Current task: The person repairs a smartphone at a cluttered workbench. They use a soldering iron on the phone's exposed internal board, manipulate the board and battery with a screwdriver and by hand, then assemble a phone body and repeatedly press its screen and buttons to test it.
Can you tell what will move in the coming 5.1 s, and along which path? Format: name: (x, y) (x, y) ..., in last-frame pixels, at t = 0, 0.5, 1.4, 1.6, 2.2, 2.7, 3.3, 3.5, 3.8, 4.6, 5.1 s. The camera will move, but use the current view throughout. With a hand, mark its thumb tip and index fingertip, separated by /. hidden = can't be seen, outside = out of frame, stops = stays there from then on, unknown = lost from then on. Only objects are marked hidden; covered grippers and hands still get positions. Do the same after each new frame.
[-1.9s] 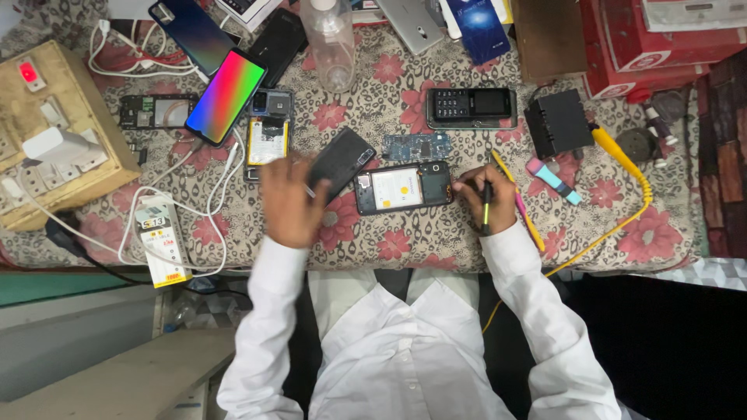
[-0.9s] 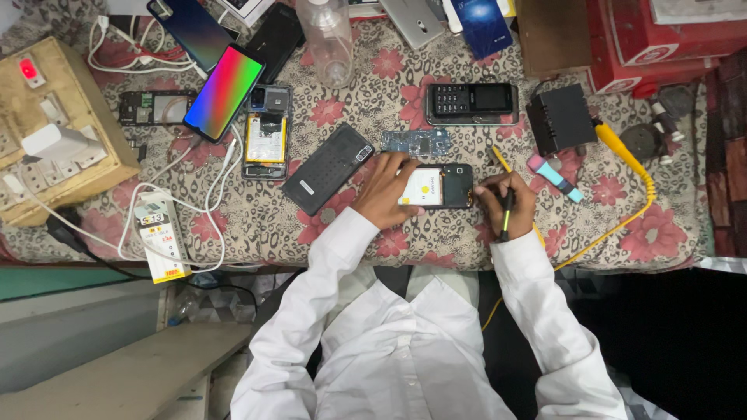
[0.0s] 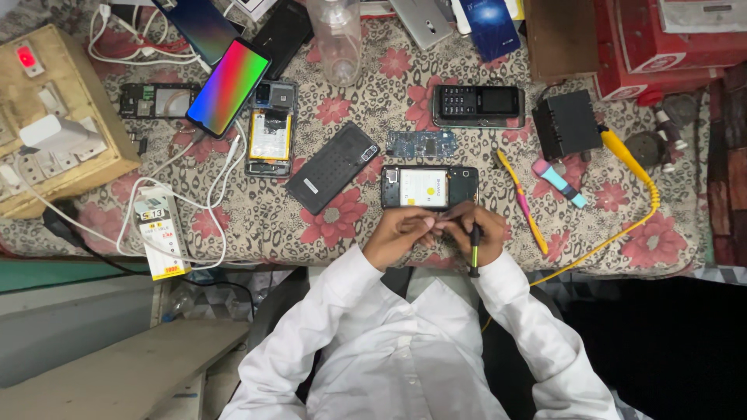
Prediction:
black and green screwdriver: (475, 245) (473, 255) (477, 247) (527, 225) (508, 211) (490, 220) (478, 222) (478, 221) (477, 215) (475, 213) (475, 208)
left hand: (431, 220)/(440, 219) (431, 226)/(439, 229) (428, 241)/(431, 242) (427, 234)/(430, 234) (420, 218)/(425, 218) (418, 216)/(425, 216) (420, 217)/(426, 216) (421, 218)/(427, 216) (423, 220)/(429, 217) (425, 220)/(431, 218) (421, 214)/(430, 215)
right hand: (442, 219)/(470, 228) (437, 228)/(465, 237) (437, 238)/(465, 235) (521, 201)/(508, 200) (480, 213)/(483, 205) (464, 222)/(468, 216) (453, 223)/(459, 213) (454, 222)/(459, 212) (456, 220)/(463, 206) (451, 218)/(485, 186) (459, 212)/(514, 188)

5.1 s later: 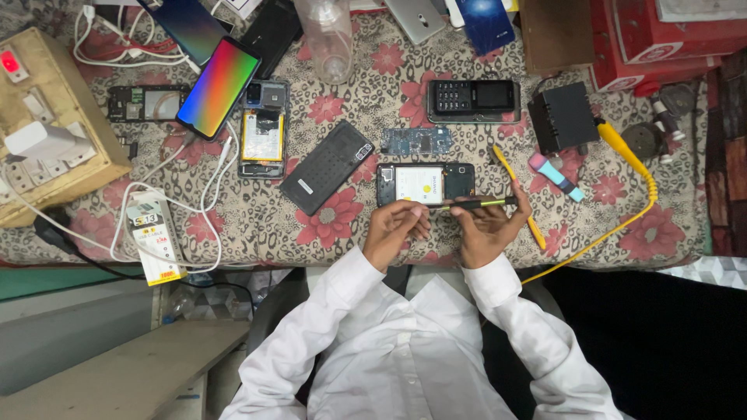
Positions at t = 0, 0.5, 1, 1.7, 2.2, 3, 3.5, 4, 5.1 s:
black and green screwdriver: (473, 203) (475, 200) (476, 199) (500, 182) (495, 183) (490, 183) (489, 183) (486, 186) (470, 196)
left hand: (418, 210)/(428, 211) (422, 217)/(430, 210) (422, 218)/(430, 211) (415, 218)/(407, 198) (403, 216)/(389, 170) stops
right hand: (456, 208)/(511, 182) (459, 204)/(515, 176) (460, 204)/(516, 176) (483, 187)/(538, 166) (478, 188)/(531, 169) (477, 189)/(524, 170) (474, 188)/(521, 170) (467, 194)/(505, 179) (463, 195)/(483, 190)

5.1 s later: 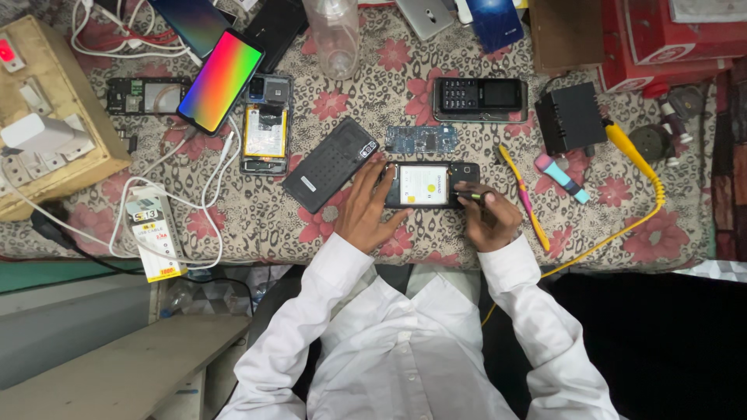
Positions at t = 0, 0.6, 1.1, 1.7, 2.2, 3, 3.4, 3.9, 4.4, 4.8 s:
black and green screwdriver: (474, 196) (476, 197) (479, 191) (480, 182) (473, 189) (470, 178) (473, 182) stops
right hand: (467, 194)/(488, 190) (465, 194)/(492, 190) (469, 194)/(493, 184) (468, 191)/(494, 171) (461, 192)/(483, 180) (461, 193)/(482, 168) (459, 191)/(489, 174) stops

